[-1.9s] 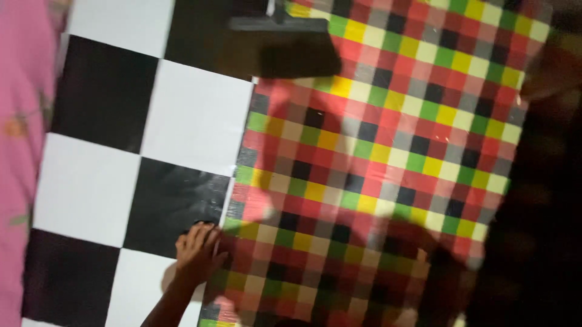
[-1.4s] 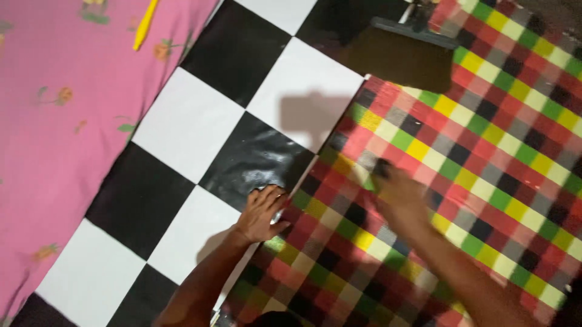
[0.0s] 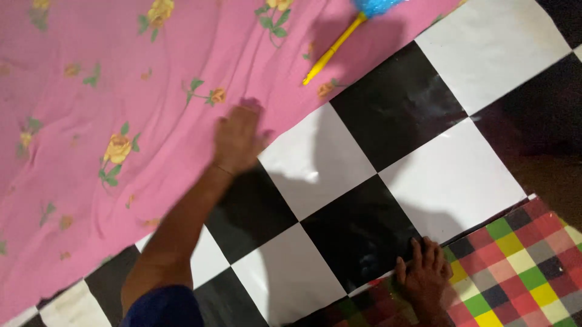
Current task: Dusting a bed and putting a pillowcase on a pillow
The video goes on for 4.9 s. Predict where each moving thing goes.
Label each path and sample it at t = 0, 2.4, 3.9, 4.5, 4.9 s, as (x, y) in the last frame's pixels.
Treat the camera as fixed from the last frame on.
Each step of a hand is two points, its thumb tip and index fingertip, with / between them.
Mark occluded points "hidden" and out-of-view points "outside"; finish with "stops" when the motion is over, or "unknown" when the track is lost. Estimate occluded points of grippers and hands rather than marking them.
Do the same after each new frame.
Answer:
rainbow duster with yellow handle: (368, 9) (368, 9) (208, 28) (307, 69) (320, 52)
left hand: (270, 134)/(260, 108) (234, 118)/(229, 97) (225, 130)/(214, 107) (236, 127)/(226, 106) (248, 109)/(241, 95)
right hand: (400, 258)/(414, 239) (388, 189)/(397, 194) (216, 108)/(222, 91) (309, 174)/(314, 146) (314, 172)/(326, 154)

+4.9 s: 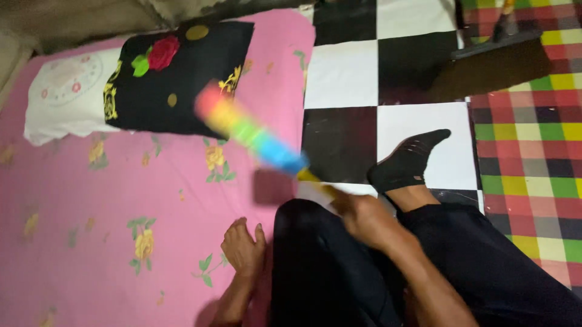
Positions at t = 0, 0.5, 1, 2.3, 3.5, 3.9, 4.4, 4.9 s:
rainbow duster with yellow handle: (268, 148) (317, 115) (342, 101) (168, 76) (241, 94) (169, 286) (148, 230) (161, 215)
left hand: (260, 227)/(246, 224) (269, 218)/(260, 209) (270, 218)/(261, 209) (269, 218)/(261, 215) (273, 222)/(262, 212) (276, 223)/(269, 220) (276, 219)/(266, 209) (266, 221)/(256, 213)
right hand: (340, 206)/(334, 188) (353, 189)/(357, 174) (362, 181)/(364, 165) (248, 139)/(239, 124) (275, 157)/(276, 147) (235, 266)/(236, 243) (220, 265)/(212, 251) (218, 255)/(239, 233)

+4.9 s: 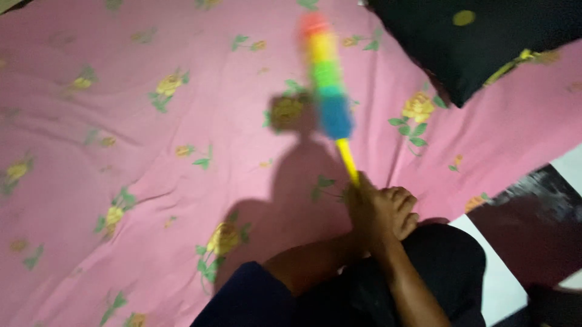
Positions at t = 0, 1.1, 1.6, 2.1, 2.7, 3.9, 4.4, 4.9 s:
rainbow duster with yellow handle: (331, 104) (390, 136) (312, 93) (162, 164) (190, 141) (291, 96) (222, 137) (177, 215)
left hand: (420, 214)/(418, 199) (299, 251)/(297, 236) (193, 276)/(171, 260) (189, 272)/(170, 256) (190, 275)/(173, 255) (190, 273)/(173, 255) stops
right hand: (350, 190)/(375, 191) (438, 231)/(440, 215) (350, 177)/(353, 163) (233, 201)/(227, 188) (246, 199)/(245, 192) (294, 161)/(293, 162) (284, 180)/(277, 168) (252, 225)/(251, 220)

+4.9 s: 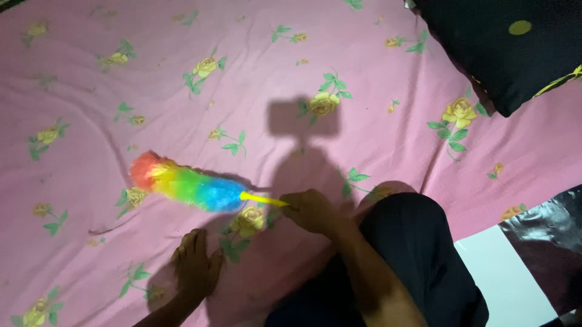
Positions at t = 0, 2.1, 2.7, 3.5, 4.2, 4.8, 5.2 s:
rainbow duster with yellow handle: (212, 193) outside outside outside outside outside outside
black pillow with red rose print: (514, 38) (514, 38) (514, 38) (514, 38) (542, 7) outside outside
left hand: (219, 251)/(202, 231) (239, 177)/(240, 179) outside (509, 279)/(509, 268) (519, 82)/(500, 73) (543, 104)/(525, 107) (520, 299)/(491, 295)
right hand: (284, 210)/(283, 206) outside outside outside outside outside outside

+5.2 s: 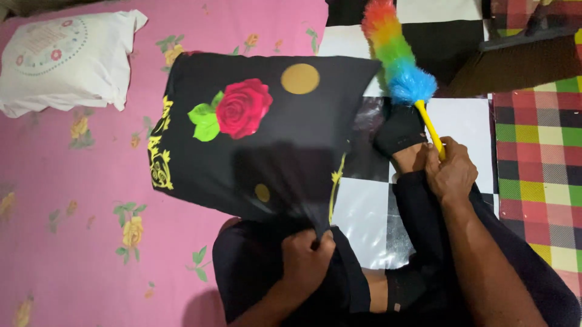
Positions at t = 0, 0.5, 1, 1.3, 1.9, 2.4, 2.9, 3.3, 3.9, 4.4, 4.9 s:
black pillow with red rose print: (255, 136) (248, 148) (254, 154) (262, 155) (391, 188) (375, 179) (356, 177) (349, 173) (356, 176) (357, 186) (320, 148)
left hand: (327, 233)/(313, 252) (333, 240)/(322, 250) (325, 235)/(317, 243) (310, 239)/(305, 244) (269, 182)/(246, 164) (274, 158)/(273, 158) (273, 159)/(258, 150) (287, 161)/(278, 150) (276, 152)/(270, 151) (277, 155)/(280, 161) (239, 137)/(214, 172)
right hand: (432, 145)/(440, 142) (373, 161)/(384, 156) (324, 166)/(336, 155) (314, 162)/(331, 152) (484, 205)/(493, 190) (432, 178)/(463, 156) (375, 187)/(394, 159) (344, 166)/(360, 130) (321, 179)/(327, 150) (461, 177)/(504, 174) (398, 184)/(394, 176)

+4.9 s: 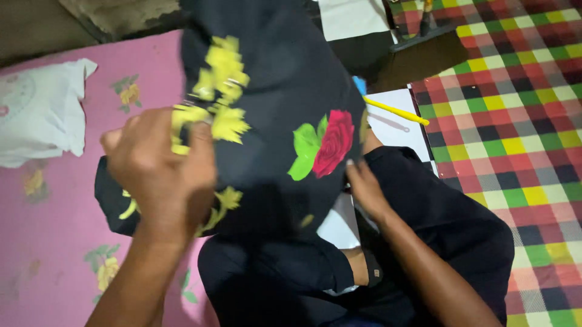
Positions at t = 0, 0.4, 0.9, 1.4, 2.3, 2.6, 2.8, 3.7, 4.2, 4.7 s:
black pillow with red rose print: (268, 127) (315, 119) (309, 116) (285, 121) (289, 121) (290, 125) (290, 123) (294, 123) (290, 120) (297, 122)
small metal safety pin: hidden hidden hidden hidden (293, 165) (289, 169) (293, 170) (290, 174) (288, 160) (315, 161)
left hand: (201, 128)/(184, 156) (319, 184)/(296, 168) (298, 183)/(280, 168) (253, 180)/(256, 173) (277, 175)/(277, 174) (282, 174)/(278, 173) (286, 176)/(284, 177) (278, 168)/(282, 160) (281, 173)/(288, 168) (291, 172)/(292, 170)
right hand: (350, 165)/(346, 161) (374, 168)/(371, 162) (334, 172)/(328, 155) (295, 161)/(289, 154) (297, 169)/(292, 163) (291, 173)/(287, 167) (295, 171)/(291, 169) (284, 174)/(282, 157) (290, 158)/(284, 149) (307, 163)/(294, 150)

